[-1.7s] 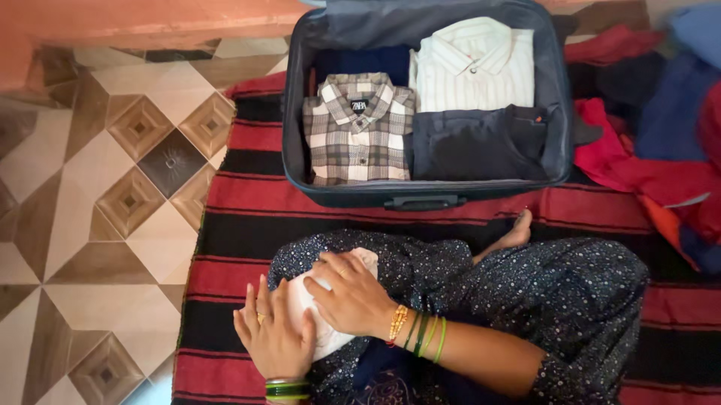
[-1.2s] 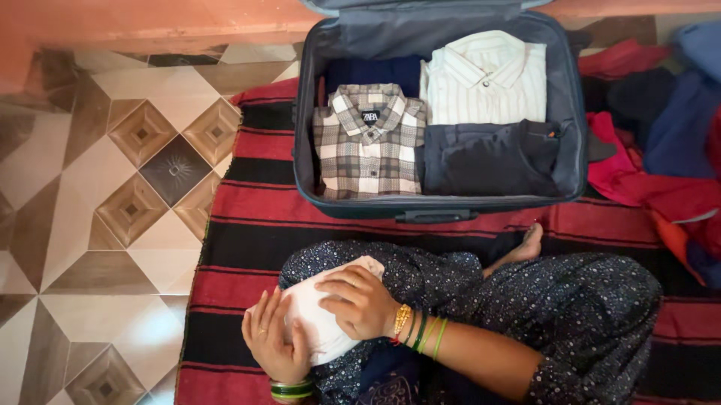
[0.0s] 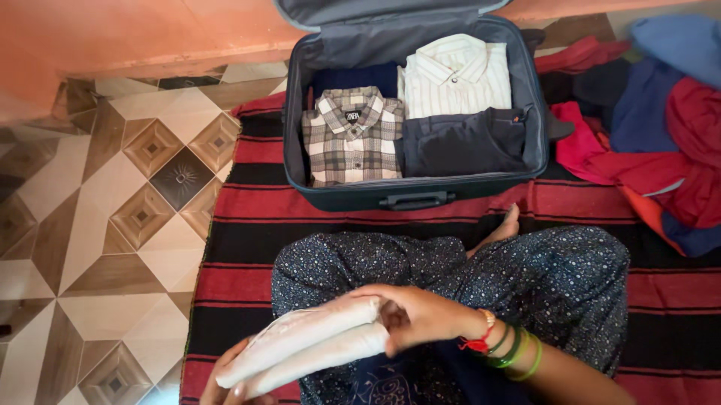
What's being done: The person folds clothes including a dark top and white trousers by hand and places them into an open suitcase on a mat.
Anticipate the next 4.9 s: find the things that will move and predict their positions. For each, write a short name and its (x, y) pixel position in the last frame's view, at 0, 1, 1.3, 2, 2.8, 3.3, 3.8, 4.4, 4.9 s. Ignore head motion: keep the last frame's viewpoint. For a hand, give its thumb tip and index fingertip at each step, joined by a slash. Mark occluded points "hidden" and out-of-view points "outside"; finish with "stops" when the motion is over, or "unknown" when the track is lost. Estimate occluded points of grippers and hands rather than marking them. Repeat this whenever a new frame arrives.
folded white trousers: (304, 343) (312, 297) (307, 292) (318, 298) (328, 289) (380, 242) (408, 173) (374, 68) (368, 74)
left hand: (239, 379)/(242, 345) (243, 288)/(257, 291) (240, 286)/(257, 288) (260, 304)/(261, 298) (283, 316)/(263, 297) (339, 270)/(327, 253) (336, 242)/(367, 242) (384, 252)/(394, 251) (388, 255)/(395, 252)
right hand: (385, 351)/(352, 292) (329, 245)/(335, 248) (332, 239)/(334, 242) (347, 256)/(350, 235) (379, 275)/(372, 232) (401, 252)/(389, 243) (426, 185)/(420, 178) (379, 77)/(379, 78) (374, 85)/(373, 84)

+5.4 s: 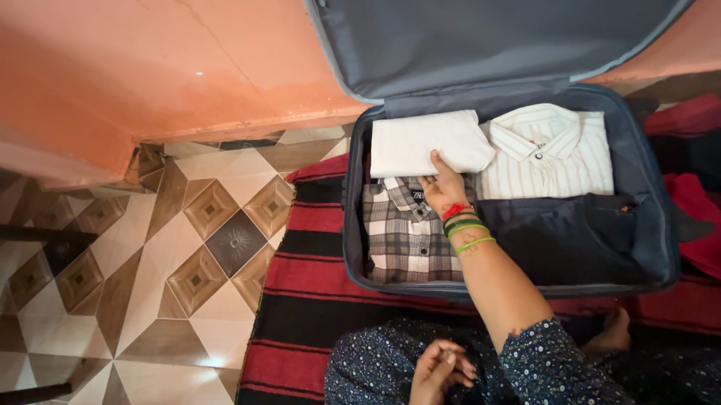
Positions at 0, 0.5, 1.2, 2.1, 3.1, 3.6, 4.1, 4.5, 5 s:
left hand: (452, 353)/(460, 349) (451, 351)/(458, 347) (462, 355)/(468, 350) (451, 346)/(459, 342) (438, 348)/(441, 341) (442, 342)/(437, 335) unknown
right hand: (434, 153)/(436, 150) (409, 161)/(435, 132) (368, 187)/(377, 146) (453, 227)/(467, 204) outside outside outside outside outside

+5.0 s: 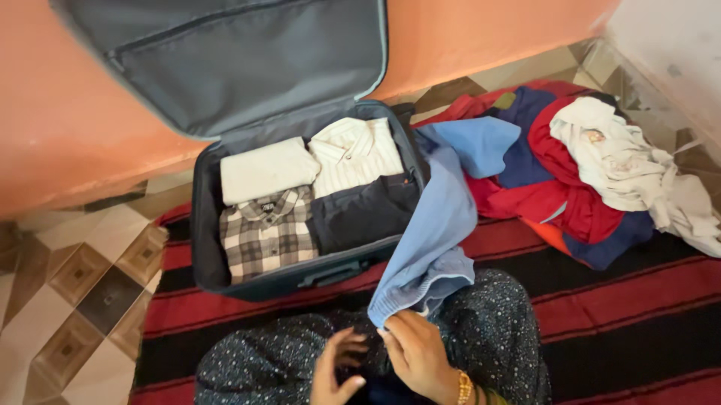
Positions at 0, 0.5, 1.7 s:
light blue trousers: (442, 214) (432, 230) (433, 224)
left hand: (362, 371)/(348, 328) (370, 319)/(371, 301) (374, 321)/(377, 304)
right hand: (384, 332)/(381, 321) (361, 362)/(357, 325) (365, 354)/(358, 321)

